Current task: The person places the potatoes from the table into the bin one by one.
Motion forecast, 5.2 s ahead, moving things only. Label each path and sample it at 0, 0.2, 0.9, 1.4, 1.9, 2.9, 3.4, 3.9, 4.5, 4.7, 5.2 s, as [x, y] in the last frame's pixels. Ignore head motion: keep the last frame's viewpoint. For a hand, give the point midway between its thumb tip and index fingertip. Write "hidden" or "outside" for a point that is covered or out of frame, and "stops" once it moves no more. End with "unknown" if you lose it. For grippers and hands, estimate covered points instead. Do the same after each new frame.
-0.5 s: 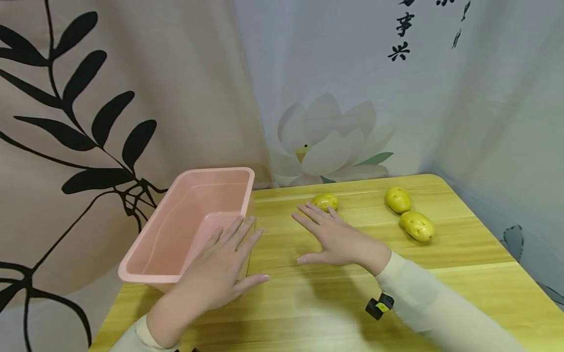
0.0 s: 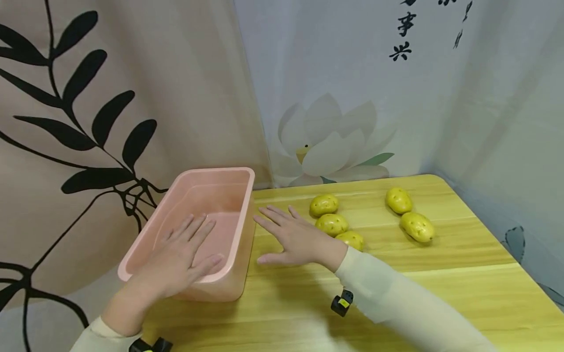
pink plastic bin: [196, 233] [196, 233] [197, 233] [213, 234] [240, 230] [258, 236] [262, 237] [263, 239] [266, 250] [267, 253] [267, 257]
left hand: [214, 237] [197, 232] [187, 226] [211, 229] [253, 231] [232, 216] [229, 186] [239, 183] [241, 190] stops
right hand: [251, 237] [235, 237] [213, 236] [236, 232] [272, 222] [290, 221] [293, 222] [294, 225] [299, 239] [299, 243] [300, 246]

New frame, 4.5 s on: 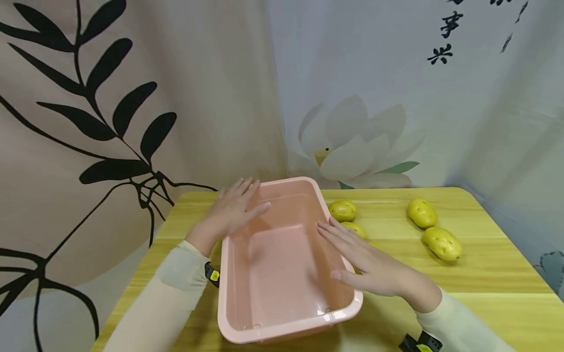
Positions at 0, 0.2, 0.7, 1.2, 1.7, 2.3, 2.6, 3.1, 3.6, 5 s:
right hand: [320, 251] [320, 255] [321, 259] [321, 255] [369, 236] [371, 248] [367, 248] [362, 252] stops

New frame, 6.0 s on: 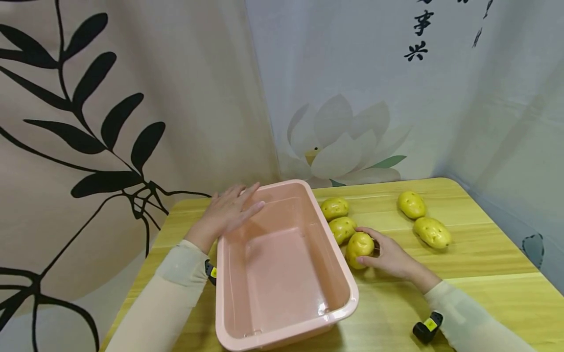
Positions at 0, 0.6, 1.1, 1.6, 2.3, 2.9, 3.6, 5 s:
yellow potato: [360, 250] [363, 247] [360, 241] [360, 230] [357, 220] [339, 213] [316, 227] [277, 241]
right hand: [350, 242] [354, 239] [349, 230] [349, 221] [346, 210] [329, 201] [302, 221] [259, 244]

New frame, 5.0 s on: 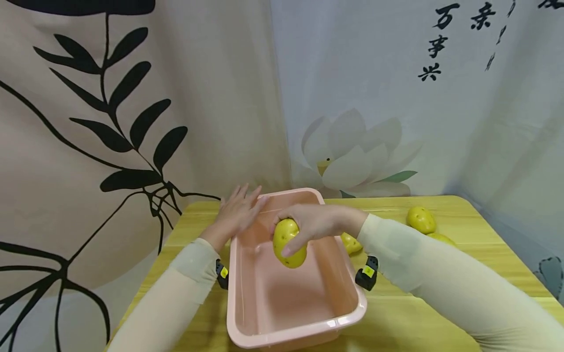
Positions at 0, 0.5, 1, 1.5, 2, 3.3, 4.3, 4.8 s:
yellow potato: [290, 243] [273, 252] [267, 266] [271, 276] [276, 287] [285, 317] stops
right hand: [273, 246] [257, 255] [252, 271] [256, 281] [261, 294] [258, 291] stops

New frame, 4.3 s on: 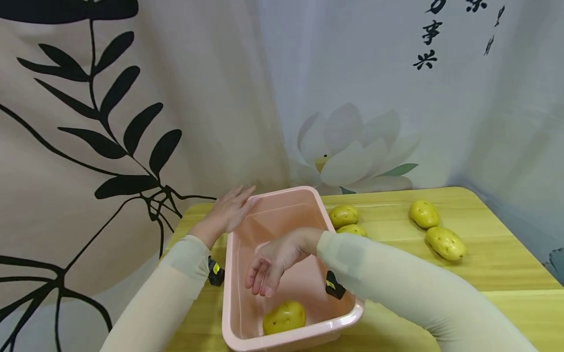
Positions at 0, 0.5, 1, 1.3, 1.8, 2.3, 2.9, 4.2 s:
right hand: [253, 289] [253, 290] [252, 284] [252, 277] [266, 258] [311, 240] [388, 229] [445, 219]

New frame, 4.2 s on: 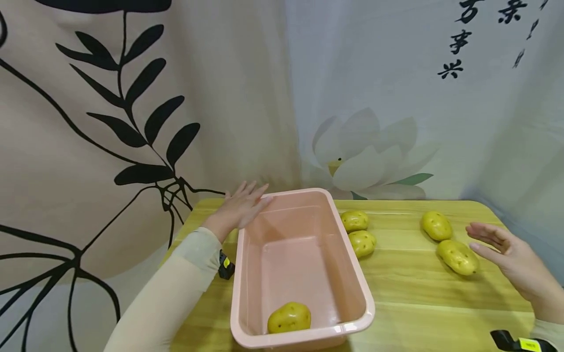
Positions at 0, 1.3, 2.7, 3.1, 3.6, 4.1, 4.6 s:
yellow potato: [458, 257] [458, 256] [450, 259] [445, 259] [431, 259] [424, 260] [425, 251]
right hand: [463, 232] [449, 242] [438, 251] [429, 251] [412, 255] [404, 257] [404, 245]

